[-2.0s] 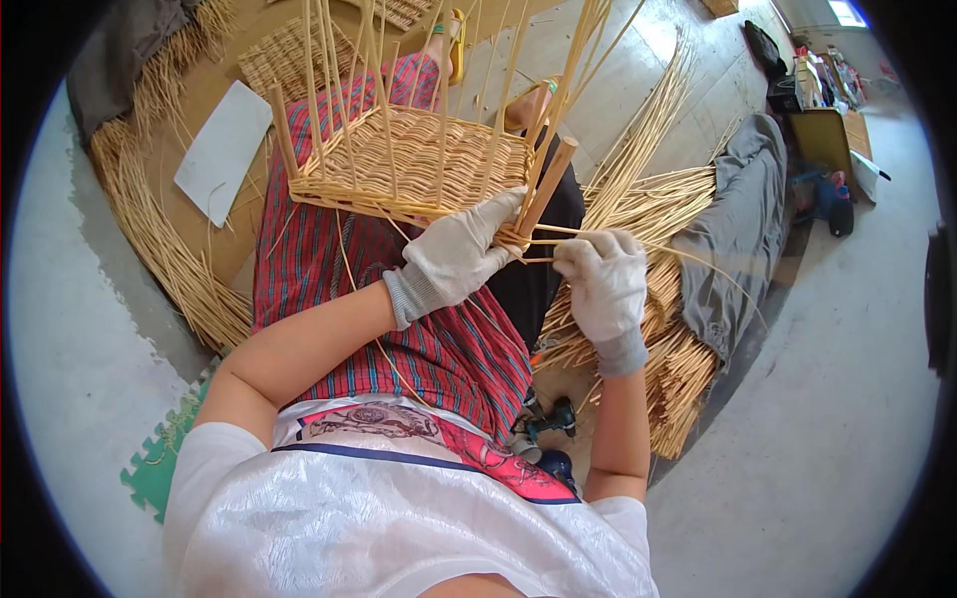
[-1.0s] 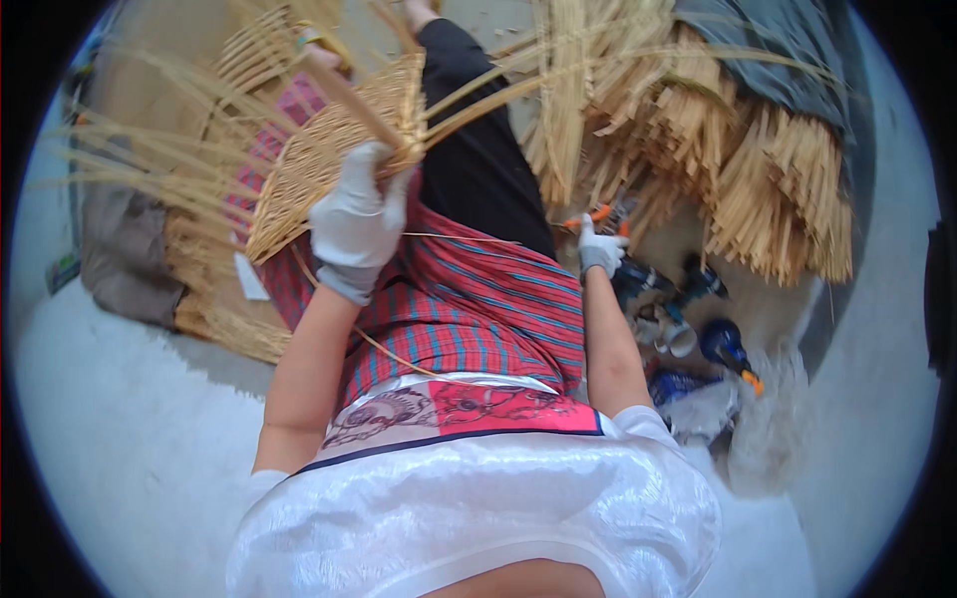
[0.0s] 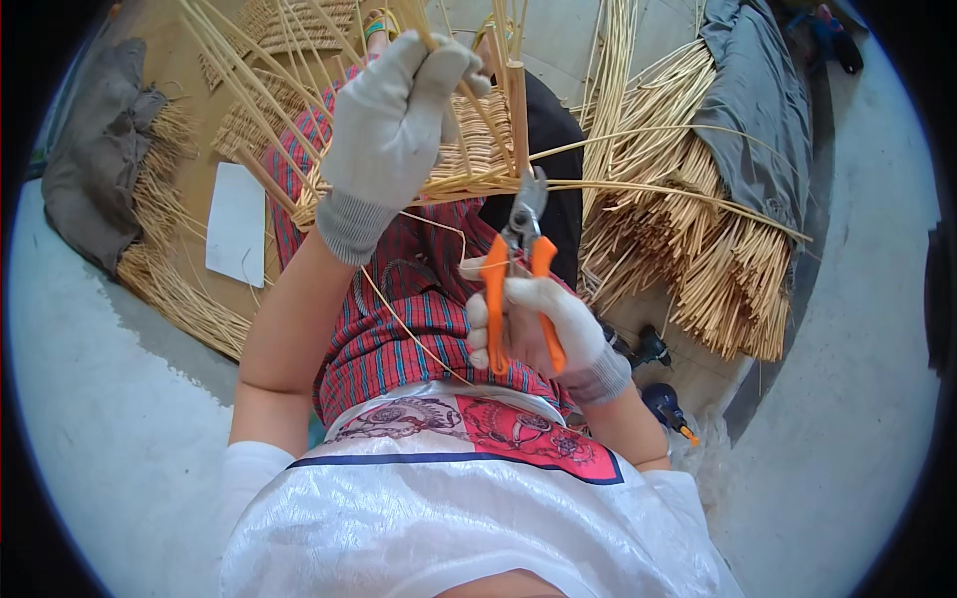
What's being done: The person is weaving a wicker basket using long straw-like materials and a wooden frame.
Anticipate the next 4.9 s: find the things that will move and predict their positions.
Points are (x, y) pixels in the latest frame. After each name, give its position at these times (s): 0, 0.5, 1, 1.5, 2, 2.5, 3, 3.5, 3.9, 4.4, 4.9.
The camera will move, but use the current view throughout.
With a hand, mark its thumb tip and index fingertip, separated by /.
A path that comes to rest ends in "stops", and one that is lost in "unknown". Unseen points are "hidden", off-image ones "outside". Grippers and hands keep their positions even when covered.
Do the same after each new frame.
wicker basket with wooden corner posts: (426, 149) (410, 152) (400, 154) (400, 154) (384, 160) (378, 154) (390, 163) (395, 158) (399, 150) (389, 154) (405, 147)
orange-handled pruning shears: (522, 272) (497, 263) (610, 286) (592, 298) stops
single wicker strand: (441, 63) (431, 69) (403, 126) (649, 267) (586, 216) (600, 228) (603, 231) (549, 229) hidden hidden hidden
left hand: (457, 59)/(472, 67) (472, 115)/(484, 113) (402, 144)/(421, 141) (560, 269)/(579, 245) (530, 248)/(510, 236) (498, 262)/(501, 248) (493, 267)/(497, 253) (516, 218)/(506, 184) (509, 173)/(501, 108) (522, 194)/(515, 149) (521, 204)/(517, 168)
right hand: (514, 280)/(470, 268) (481, 263)/(445, 268) (588, 288)/(612, 270) (623, 264)/(614, 248) (682, 233)/(665, 226) (649, 304)/(644, 280) (625, 296)/(619, 282) (616, 181)/(597, 186) (551, 190)/(549, 141) (570, 215)/(559, 181) (560, 199)/(556, 168)

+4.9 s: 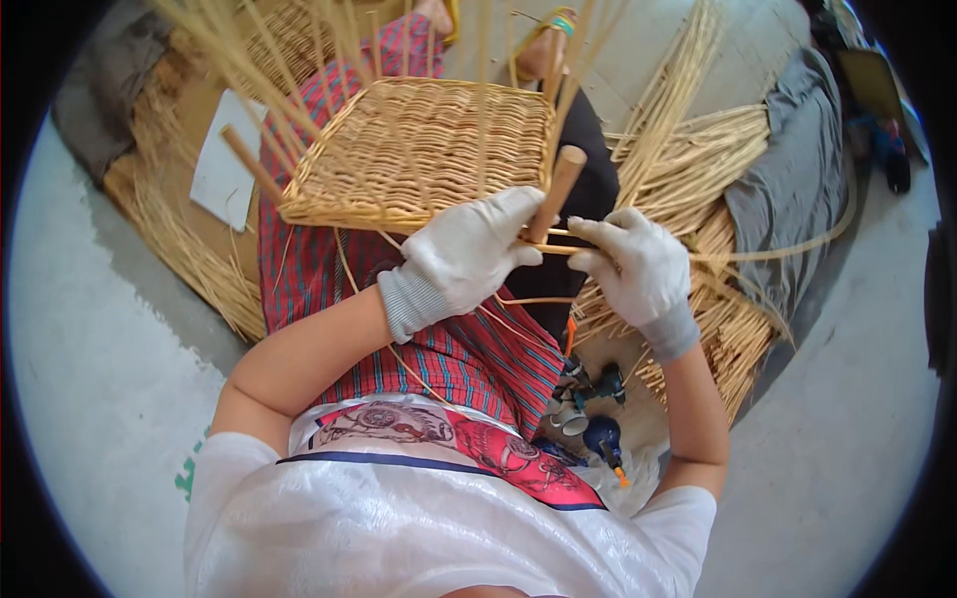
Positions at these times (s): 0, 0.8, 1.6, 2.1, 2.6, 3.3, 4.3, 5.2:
wicker basket with wooden corner posts: (426, 152) (427, 151) (413, 157) (423, 156) (431, 157) (426, 156) (398, 169) (428, 154)
left hand: (533, 257)/(542, 217) (528, 251)/(541, 214) (526, 246)/(548, 196) (530, 239)/(547, 206) (529, 253)/(537, 217) (531, 255)/(537, 221) (514, 262)/(535, 191) (533, 257)/(546, 202)
right hand: (575, 263)/(582, 227) (541, 199)/(535, 113) (590, 264)/(599, 261) (576, 249)/(590, 237) (559, 258)/(576, 251) (539, 198)/(558, 129) (569, 298)/(570, 270) (571, 256)/(593, 203)

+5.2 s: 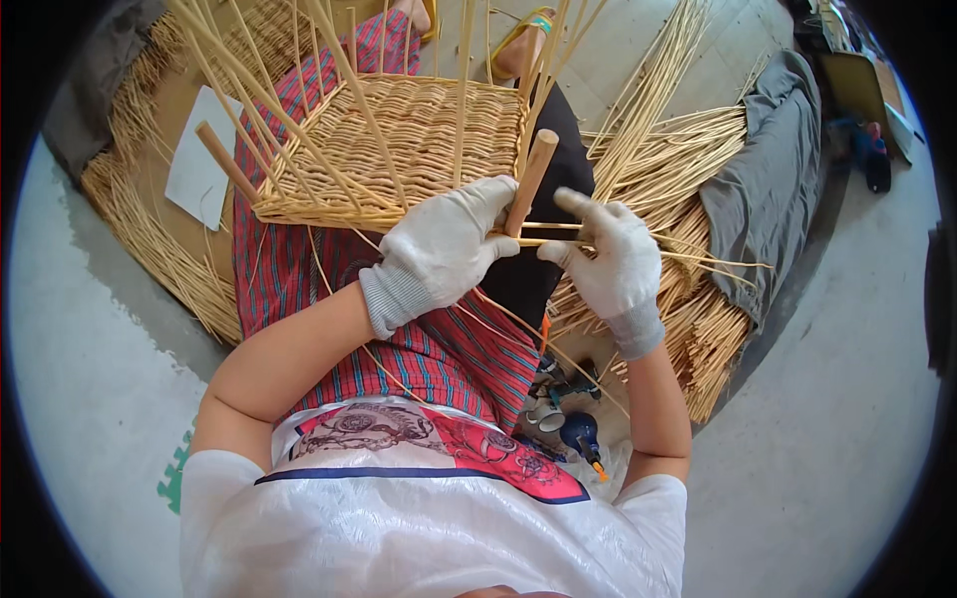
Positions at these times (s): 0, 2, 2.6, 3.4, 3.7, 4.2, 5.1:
wicker basket with wooden corner posts: (401, 149) (416, 145) (419, 164) (389, 160) (399, 158) (420, 170) (390, 175)
left hand: (507, 251)/(519, 196) (323, 169)/(320, 155) (339, 182)/(339, 161) (347, 172)/(344, 166) (347, 166)/(346, 156) (342, 184)/(343, 165) (357, 165)/(341, 174)
right hand: (545, 250)/(567, 197) (393, 286)/(402, 240) (472, 203)/(483, 189) (357, 65)/outside (425, 156)/(449, 107) (363, 177)/(375, 167) (328, 108)/(302, 23)

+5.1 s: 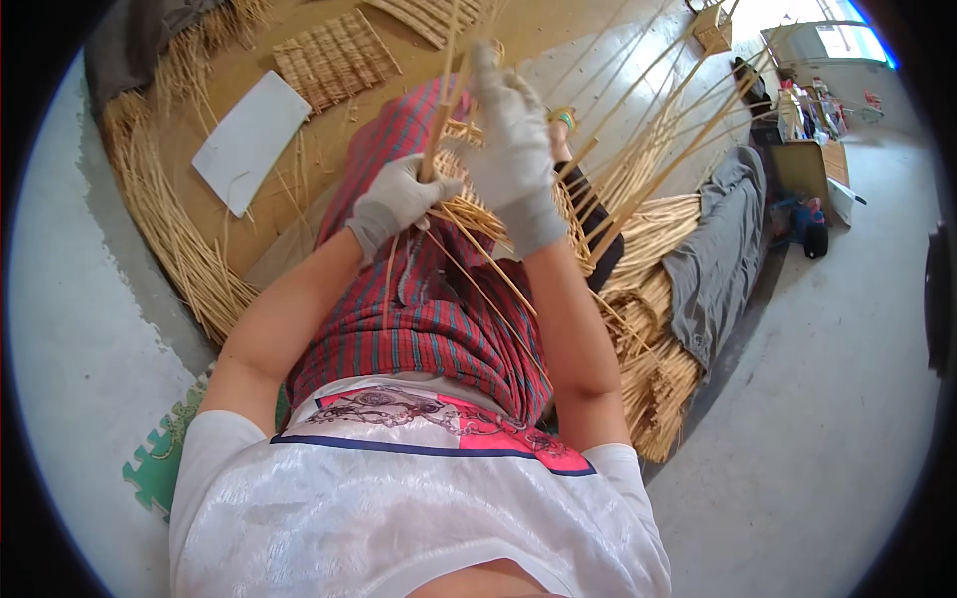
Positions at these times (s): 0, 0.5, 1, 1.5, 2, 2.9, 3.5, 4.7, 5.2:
wicker basket with wooden corner posts: (501, 194) (493, 183) (484, 190) (507, 193) (487, 174) (487, 187) (492, 189) (486, 182) (484, 179)
left hand: (458, 183)/(436, 187) (461, 184)/(435, 184) (436, 179)/(425, 163) (445, 214)/(461, 205) (465, 196)/(465, 181) (491, 225)/(518, 208) (482, 232)/(500, 204) (519, 241)/(530, 229) (515, 225)/(533, 208)
right hand: (482, 130)/(505, 67) (513, 197)/(522, 171) (474, 223)/(498, 176) (506, 257)/(505, 249) (509, 181)/(533, 161) (542, 134)/(536, 133) (551, 257)/(516, 257) (560, 101)/(551, 106) (638, 165)/(672, 132)

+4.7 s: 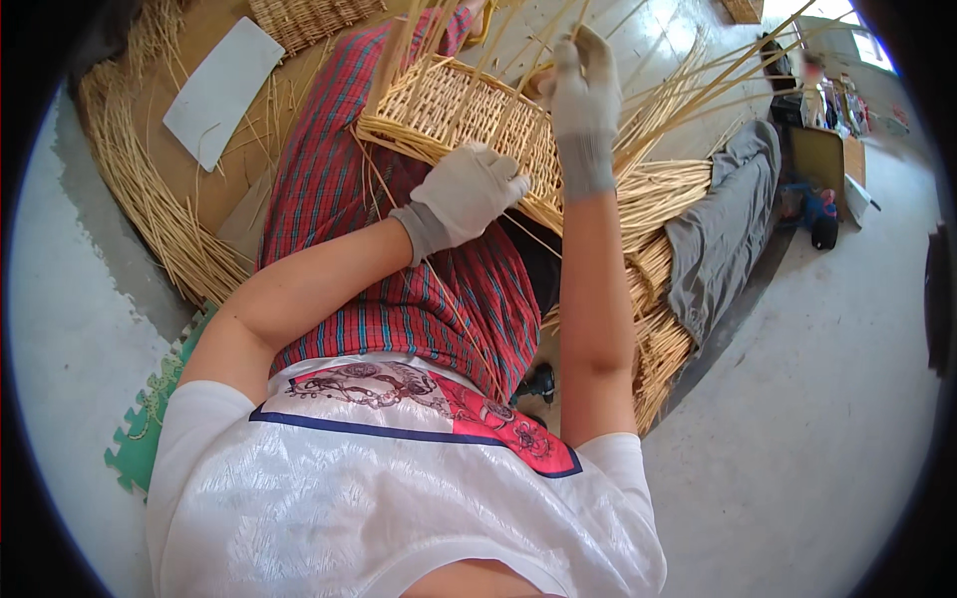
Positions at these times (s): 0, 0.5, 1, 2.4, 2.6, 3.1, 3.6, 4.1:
wicker basket with wooden corner posts: (471, 132) (467, 128) (466, 128) (468, 120) (464, 119) (483, 125) (480, 115) (501, 148)
left hand: (506, 200)/(520, 187) (503, 182)/(525, 163) (522, 206)/(551, 183) (533, 193)/(546, 178) (520, 193)/(526, 181) (543, 209)/(560, 177) (537, 207)/(549, 183) (533, 240)/(532, 205)
right hand: (566, 43)/(556, 49) (655, 130)/(702, 98) (580, 45)/(574, 41) (543, 212)/(576, 181) (538, 212)/(561, 197) (555, 222)/(561, 196) (551, 180)/(624, 112) (548, 190)/(617, 162)

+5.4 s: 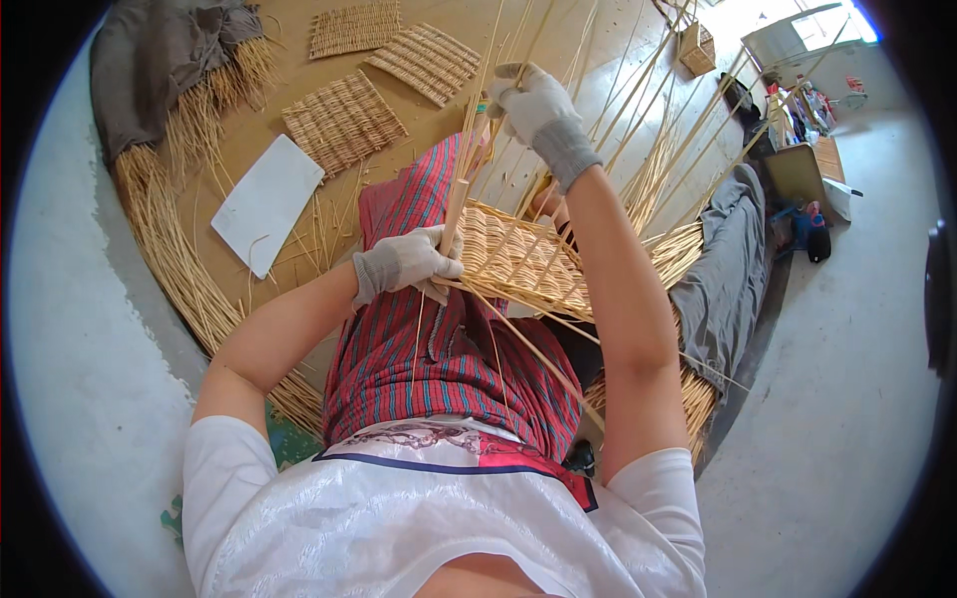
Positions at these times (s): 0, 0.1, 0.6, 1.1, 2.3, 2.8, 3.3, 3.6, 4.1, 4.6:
wicker basket with wooden corner posts: (523, 257) (525, 261) (517, 261) (519, 265) (508, 258) (503, 263) (505, 259) (508, 259) (506, 242) (491, 247)
left hand: (462, 268)/(455, 258) (460, 264)/(465, 250) (457, 253)/(461, 245) (453, 263)/(460, 249) (471, 255)/(465, 247) (477, 254)/(460, 252) (479, 245)/(455, 254) (481, 252)/(456, 257) (465, 230)/(430, 216) (475, 257)/(496, 235)
right hand: (489, 84)/(502, 77) (500, 91)/(501, 86) (583, 334)/(579, 326) (526, 329)/(532, 310) (524, 284)/(524, 272) (466, 228)/(473, 221) (543, 252)/(560, 252) (560, 237)/(577, 208) (559, 255)/(570, 226) (479, 156)/(482, 180)

